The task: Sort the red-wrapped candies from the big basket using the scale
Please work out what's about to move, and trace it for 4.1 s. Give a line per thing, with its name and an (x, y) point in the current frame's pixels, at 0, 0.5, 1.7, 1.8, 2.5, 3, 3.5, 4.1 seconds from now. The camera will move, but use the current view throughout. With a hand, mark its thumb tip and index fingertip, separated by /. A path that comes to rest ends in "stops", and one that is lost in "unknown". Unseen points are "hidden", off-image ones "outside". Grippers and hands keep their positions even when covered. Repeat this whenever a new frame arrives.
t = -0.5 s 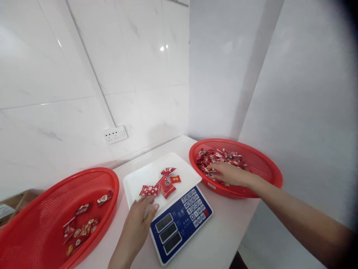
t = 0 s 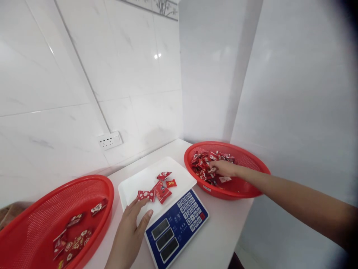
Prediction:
red candy with black and white print: hidden (183, 173) (117, 201) (117, 201) (117, 202) (125, 204) stops
dark red candy packet: hidden (195, 176) (166, 164) (166, 166) hidden hidden hidden hidden
red candy with white dots: (146, 195) (146, 195) (146, 195) (146, 195) (146, 195) (140, 198) stops
left hand: (150, 211)/(150, 200) (157, 210)/(153, 194) (127, 201)/(125, 195) (125, 201)/(123, 195) (126, 202)/(125, 199) (136, 200)/(132, 196) (138, 202)/(133, 197) (136, 202)/(133, 201)
right hand: (214, 171)/(213, 171) (189, 174)/(189, 171) (163, 169)/(160, 168) (164, 172)/(162, 171) (158, 182)/(147, 182) (146, 202)/(136, 199) (145, 206)/(139, 198) (155, 187)/(149, 177)

